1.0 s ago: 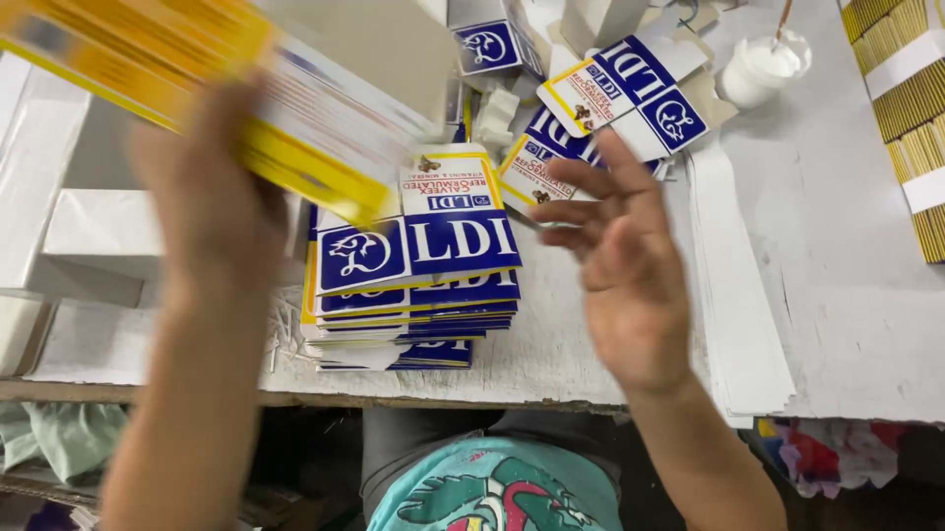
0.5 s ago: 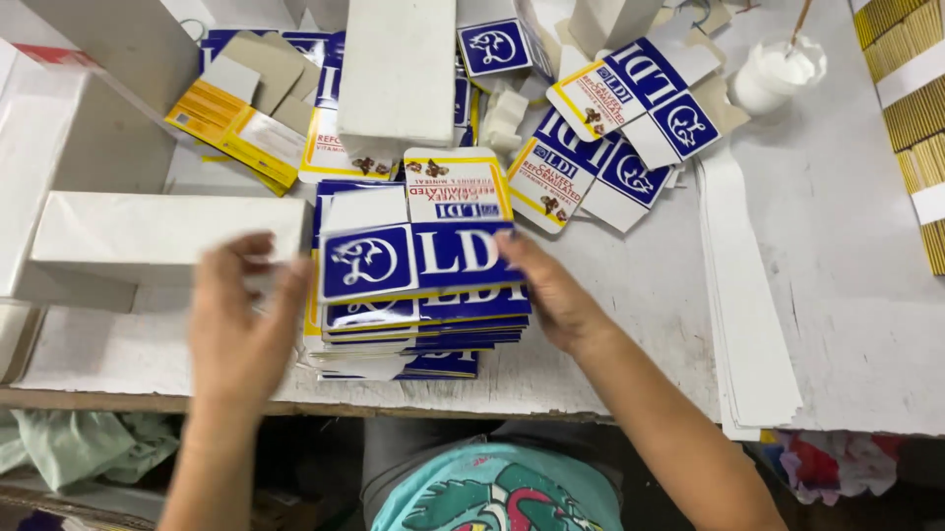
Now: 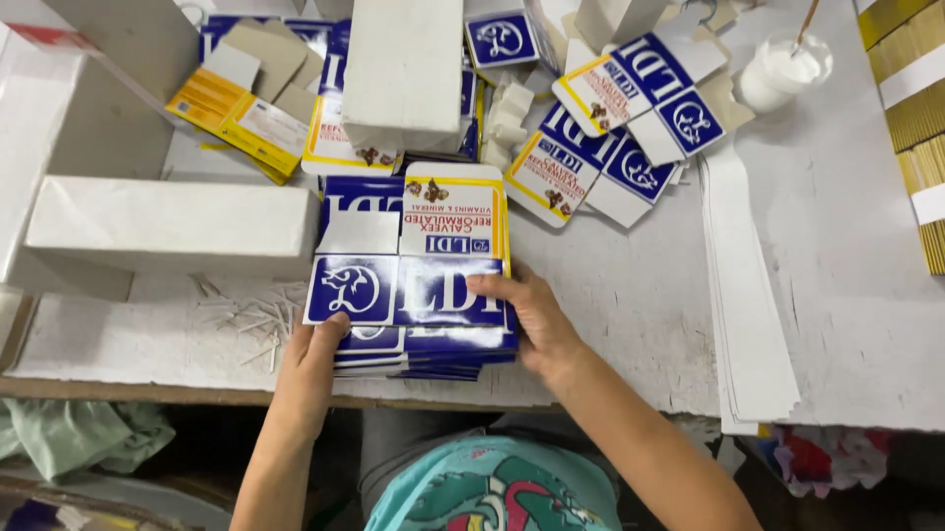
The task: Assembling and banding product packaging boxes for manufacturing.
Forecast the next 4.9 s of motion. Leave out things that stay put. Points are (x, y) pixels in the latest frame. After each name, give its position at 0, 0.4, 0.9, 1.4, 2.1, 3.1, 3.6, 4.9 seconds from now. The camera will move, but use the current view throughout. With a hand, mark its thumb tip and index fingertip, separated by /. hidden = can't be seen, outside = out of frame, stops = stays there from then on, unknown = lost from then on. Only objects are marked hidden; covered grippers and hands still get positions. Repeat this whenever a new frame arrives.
stack of flat blue and yellow LDI cartons: (413, 277) (419, 293) (446, 302) (542, 323) (530, 300) (545, 322) (556, 306) (552, 336)
left hand: (336, 318)/(346, 302) (340, 344)/(346, 314) (394, 358)/(355, 281) (476, 367)/(431, 247) (494, 365)/(475, 260) (444, 212)/(495, 177) (449, 216)/(466, 179) (461, 257)/(459, 214)
right hand: (477, 283)/(486, 255) (469, 314)/(479, 264) (506, 362)/(517, 274) (599, 354)/(601, 283) (553, 367)/(538, 221) (584, 355)/(595, 301) (584, 306)/(585, 275) (620, 374)/(602, 348)

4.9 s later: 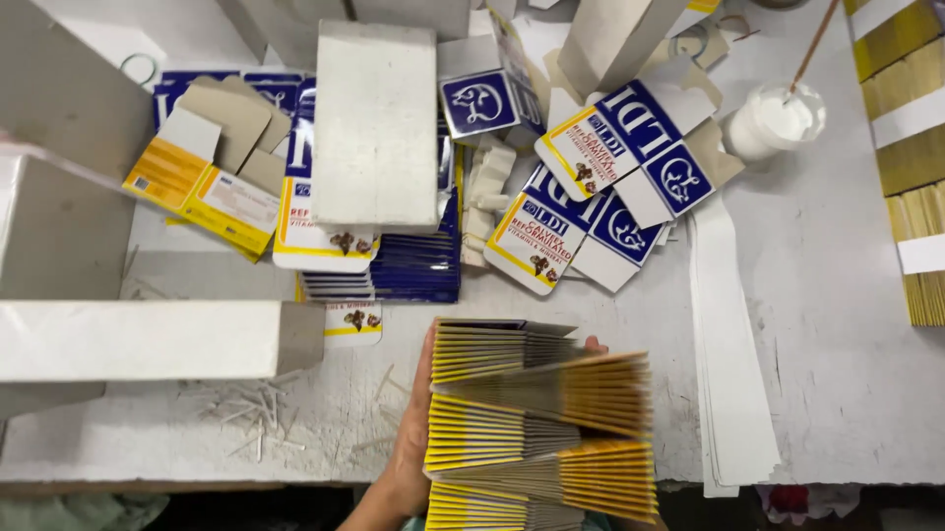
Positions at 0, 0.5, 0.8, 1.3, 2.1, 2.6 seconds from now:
stack of flat blue and yellow LDI cartons: (539, 431) (545, 437) (542, 439) (540, 454) (547, 456) (552, 464)
left hand: (432, 430)/(431, 337) (443, 410)/(427, 326) (451, 382)/(451, 316) (400, 437)/(428, 353) (429, 340)/(474, 358) (441, 348)/(475, 371)
right hand: (610, 447)/(591, 412) (625, 481)/(603, 444) (635, 475)/(610, 437) (624, 403)/(600, 374) (672, 318)/(631, 269) (488, 390)/(464, 374)

